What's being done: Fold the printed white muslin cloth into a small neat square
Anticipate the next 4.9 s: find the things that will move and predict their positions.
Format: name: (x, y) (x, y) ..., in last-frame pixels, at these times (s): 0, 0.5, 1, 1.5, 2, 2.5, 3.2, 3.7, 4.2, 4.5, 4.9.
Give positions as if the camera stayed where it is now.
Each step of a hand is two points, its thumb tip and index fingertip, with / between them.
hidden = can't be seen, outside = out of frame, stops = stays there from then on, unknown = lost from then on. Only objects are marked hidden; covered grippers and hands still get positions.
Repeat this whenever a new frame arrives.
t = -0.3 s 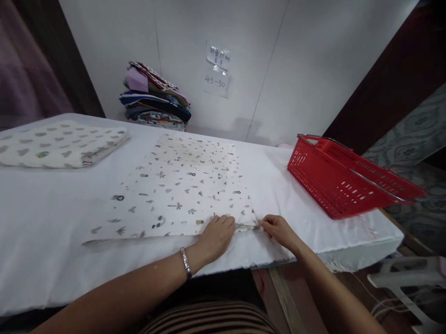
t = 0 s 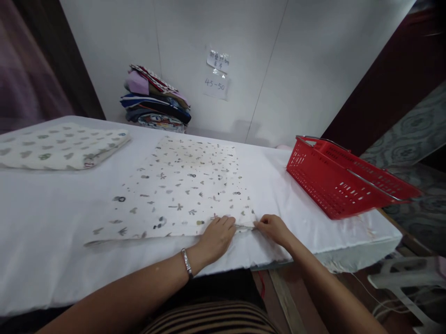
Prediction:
left hand: (229, 231)/(231, 237) (229, 232)/(232, 235) (229, 231)/(231, 236) (230, 232)/(231, 236) (230, 232)/(231, 237) (229, 232)/(231, 237) (231, 233)/(233, 237) (235, 239)/(236, 238) (230, 229)/(232, 232) (230, 229)/(229, 234) (232, 233)/(232, 235)
right hand: (255, 223)/(260, 230) (255, 226)/(256, 230) (258, 226)/(260, 228) (258, 226)/(259, 228) (258, 224)/(261, 225) (258, 226)/(261, 227) (261, 224)/(259, 220) (263, 226)/(261, 221) stops

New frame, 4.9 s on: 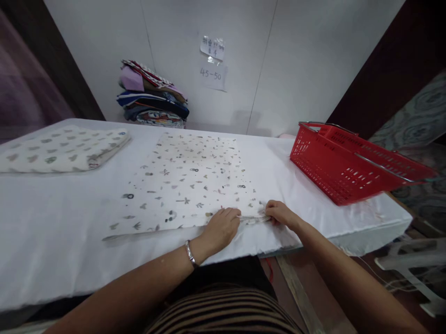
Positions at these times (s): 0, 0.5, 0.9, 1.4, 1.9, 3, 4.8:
left hand: (236, 222)/(237, 225) (253, 217)/(252, 220) (257, 218)/(258, 221) (261, 219)/(260, 221) (243, 219)/(244, 219) (235, 220)/(235, 225) (138, 237)/(144, 228)

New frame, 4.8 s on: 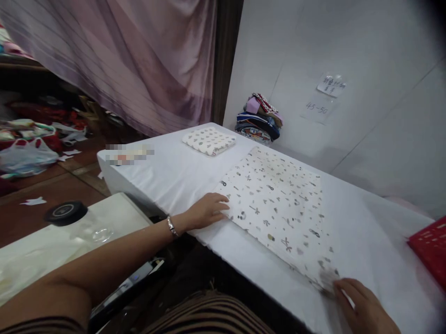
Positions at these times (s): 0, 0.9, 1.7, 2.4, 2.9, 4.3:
printed white muslin cloth: (279, 197) (272, 193) stops
left hand: (225, 214)/(229, 210) (245, 183)/(244, 182) (264, 176)/(265, 175) (269, 173)/(270, 170) (273, 172)/(272, 167) (250, 181)/(250, 175)

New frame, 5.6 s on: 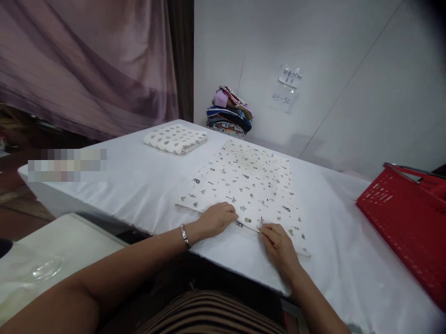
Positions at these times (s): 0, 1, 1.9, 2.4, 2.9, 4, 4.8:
printed white muslin cloth: (249, 186) (249, 183) (247, 184) (247, 186) (249, 181) (243, 180) (242, 180)
left hand: (236, 218)/(237, 221) (231, 219)/(233, 225) (236, 222)/(234, 226) (230, 222)/(234, 226) (248, 225)/(248, 229) stops
right hand: (264, 234)/(257, 230) (267, 235)/(256, 232) (267, 240)/(255, 232) (270, 240)/(256, 232) (275, 241)/(262, 230) (305, 247)/(307, 256) (307, 249)/(311, 253)

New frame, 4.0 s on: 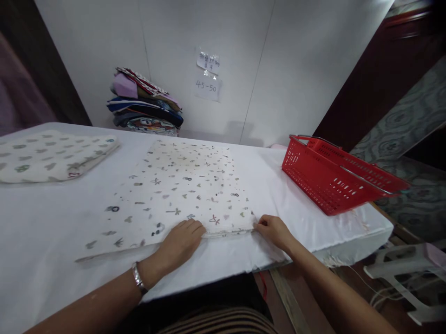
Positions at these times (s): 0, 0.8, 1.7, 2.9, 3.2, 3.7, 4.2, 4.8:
printed white muslin cloth: (181, 187) (180, 187) (182, 188) (189, 191) (189, 193) (195, 193) stops
left hand: (197, 234)/(203, 236) (199, 233)/(204, 236) (197, 235)/(202, 238) (204, 241)/(206, 246) (206, 242)/(205, 246) (198, 246)/(200, 244) (118, 262)/(127, 255) (124, 246)/(131, 245)
right hand: (256, 224)/(259, 230) (258, 224)/(261, 226) (255, 226)/(256, 225) (263, 229)/(260, 226) (216, 248)/(213, 243) (212, 247)/(210, 246) (211, 248)/(210, 245) (211, 249)/(206, 242)

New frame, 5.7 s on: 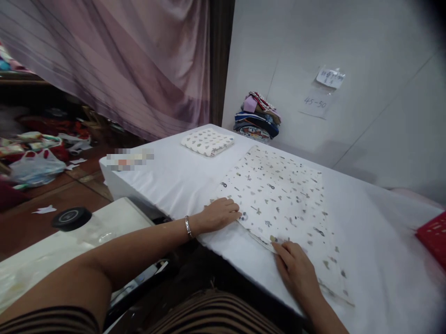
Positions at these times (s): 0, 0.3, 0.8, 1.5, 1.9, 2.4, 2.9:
left hand: (236, 216)/(237, 217) (240, 214)/(240, 216) (236, 220)/(237, 222) (234, 220)/(235, 224) (231, 213)/(235, 219) (229, 219)/(231, 225) (227, 220)/(229, 226)
right hand: (278, 256)/(272, 246) (279, 255)/(272, 246) (278, 255)/(272, 247) (281, 250)/(274, 247) (283, 249)/(275, 246) (276, 257)/(268, 253) (267, 227)/(258, 216)

